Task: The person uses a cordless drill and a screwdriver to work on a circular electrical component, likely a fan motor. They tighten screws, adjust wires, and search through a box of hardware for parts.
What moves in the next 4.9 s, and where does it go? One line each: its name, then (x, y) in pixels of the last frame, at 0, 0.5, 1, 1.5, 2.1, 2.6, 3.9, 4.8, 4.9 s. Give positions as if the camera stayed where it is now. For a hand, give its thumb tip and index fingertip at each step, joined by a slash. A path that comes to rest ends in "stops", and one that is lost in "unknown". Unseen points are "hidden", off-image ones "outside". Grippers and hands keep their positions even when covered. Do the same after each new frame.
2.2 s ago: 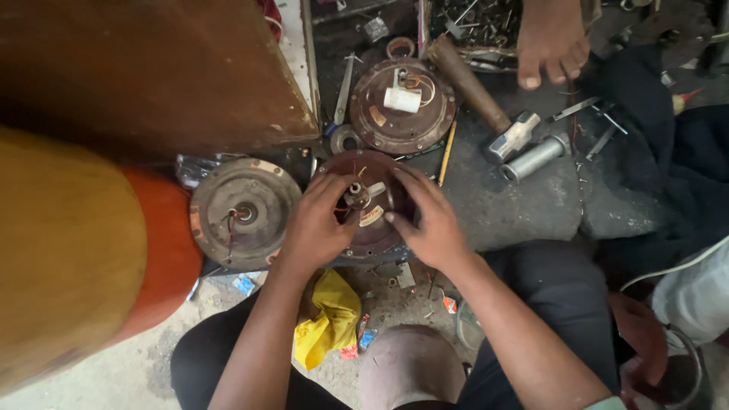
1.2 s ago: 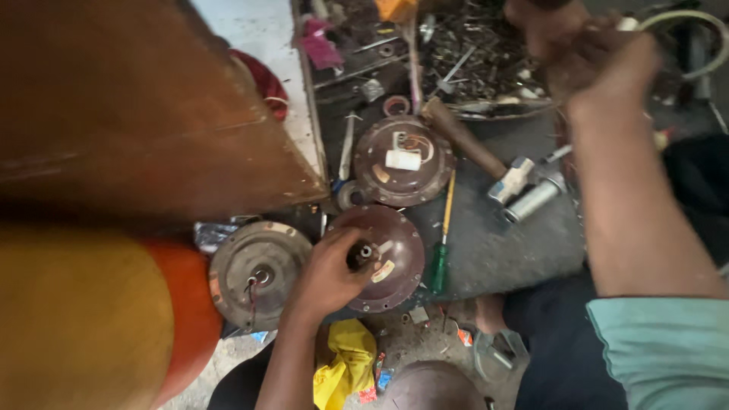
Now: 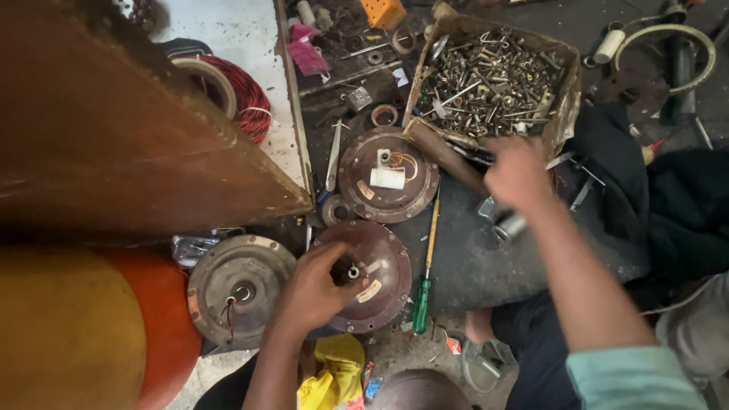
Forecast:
right hand: (498, 169)/(479, 139) (495, 147)/(459, 127) (520, 105)/(503, 83) (519, 149)/(486, 124) (496, 129)/(478, 101) (524, 117)/(505, 95) (504, 111)/(501, 75) (493, 111)/(506, 69) (495, 117)/(496, 76)

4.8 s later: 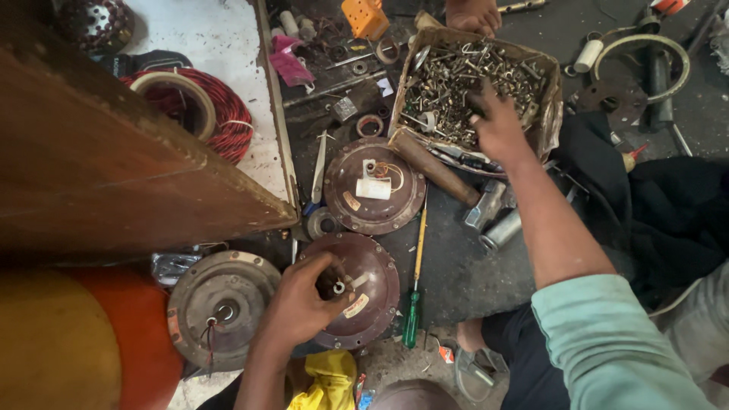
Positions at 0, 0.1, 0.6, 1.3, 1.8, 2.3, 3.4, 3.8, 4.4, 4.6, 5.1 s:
right hand: (478, 120)/(489, 79) (480, 125)/(479, 86) (476, 122)/(473, 84) (472, 123)/(467, 106) (475, 123)/(469, 118) (478, 124)/(465, 119) (484, 118)/(490, 69) (478, 119)/(483, 74) (469, 112)/(466, 92) (466, 105)/(464, 93) (464, 101)/(466, 93)

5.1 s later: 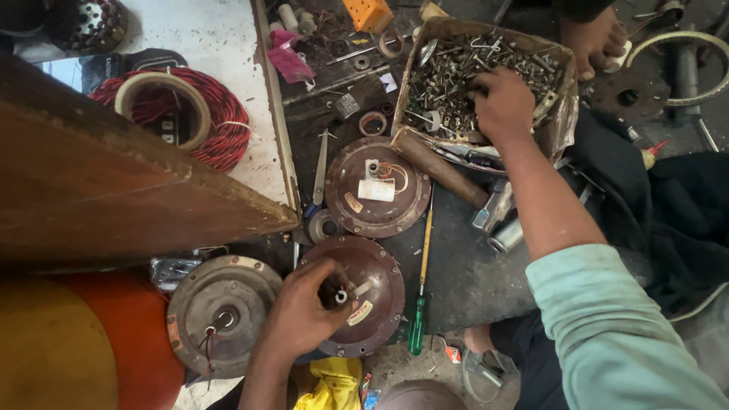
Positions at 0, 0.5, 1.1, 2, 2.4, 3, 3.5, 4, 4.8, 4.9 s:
right hand: (471, 96)/(474, 87) (478, 96)/(483, 86) (500, 90)/(503, 78) (496, 113)/(477, 97) (522, 105)/(525, 73) (517, 101)/(515, 73) (530, 105)/(533, 74) (513, 103)/(496, 88) (506, 110)/(489, 100) (517, 104)/(506, 92)

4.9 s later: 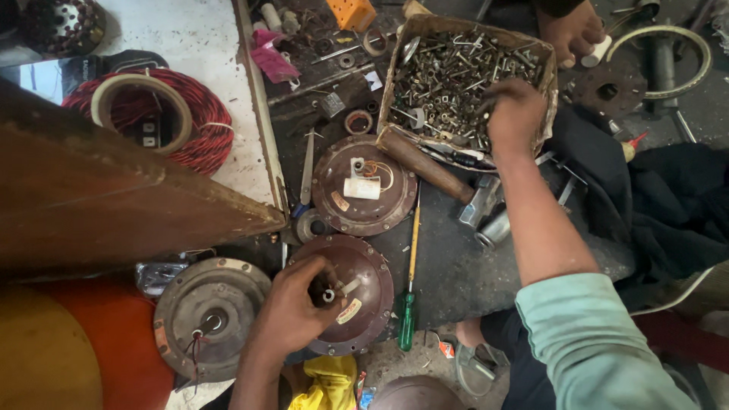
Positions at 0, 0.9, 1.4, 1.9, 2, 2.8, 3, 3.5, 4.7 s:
small metal screw: hidden hidden hidden hidden hidden (471, 211) (452, 221) hidden hidden
left hand: (341, 300)/(328, 284) (343, 301)/(327, 284) (343, 302)/(328, 284) (341, 301)/(326, 283) (341, 302)/(327, 283) (342, 300)/(327, 259) (341, 302)/(329, 264) (343, 302)/(326, 283) (338, 300)/(328, 281)
right hand: (501, 100)/(490, 89) (499, 98)/(493, 82) (475, 92)/(477, 84) (470, 84)/(480, 80) (473, 83)/(481, 81) (484, 210)/(482, 199) (461, 225)/(461, 212) (506, 150)/(515, 121) (441, 146)/(445, 112)

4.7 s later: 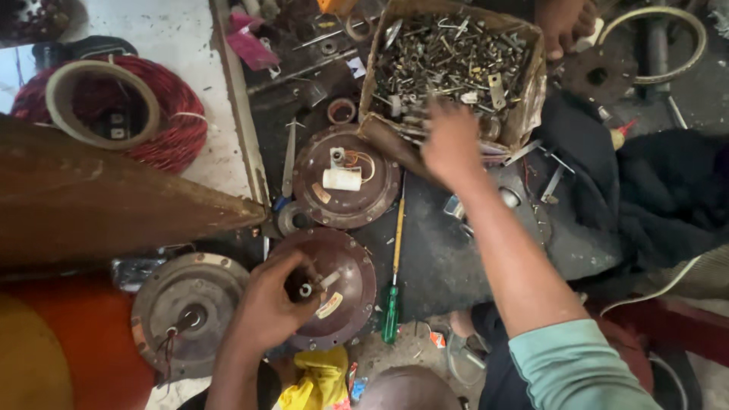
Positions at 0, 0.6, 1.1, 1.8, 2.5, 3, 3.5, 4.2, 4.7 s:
right hand: (426, 134)/(430, 99) (495, 104)/(495, 75) (410, 124)/(406, 84) (435, 111)/(442, 85) (465, 107)/(454, 86) (462, 107)/(455, 90) (472, 109)/(454, 102) (468, 107)/(450, 89) (470, 106)/(451, 94)

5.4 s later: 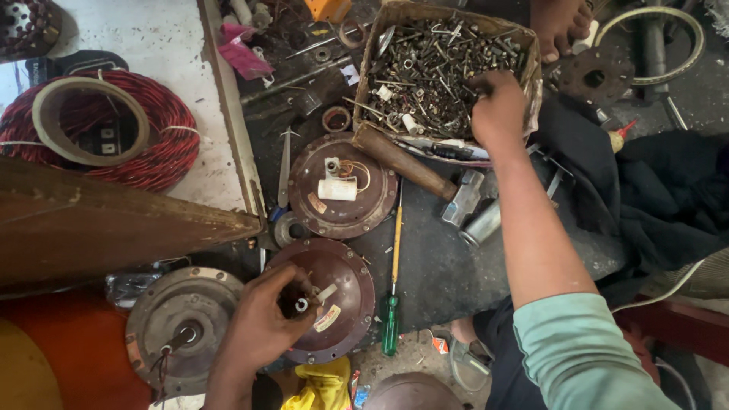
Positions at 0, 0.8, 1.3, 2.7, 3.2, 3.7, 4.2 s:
right hand: (483, 101)/(469, 87) (504, 93)/(500, 65) (479, 114)/(468, 84) (479, 111)/(460, 80) (477, 102)/(472, 59) (473, 98)/(466, 82) (461, 101)/(458, 81)

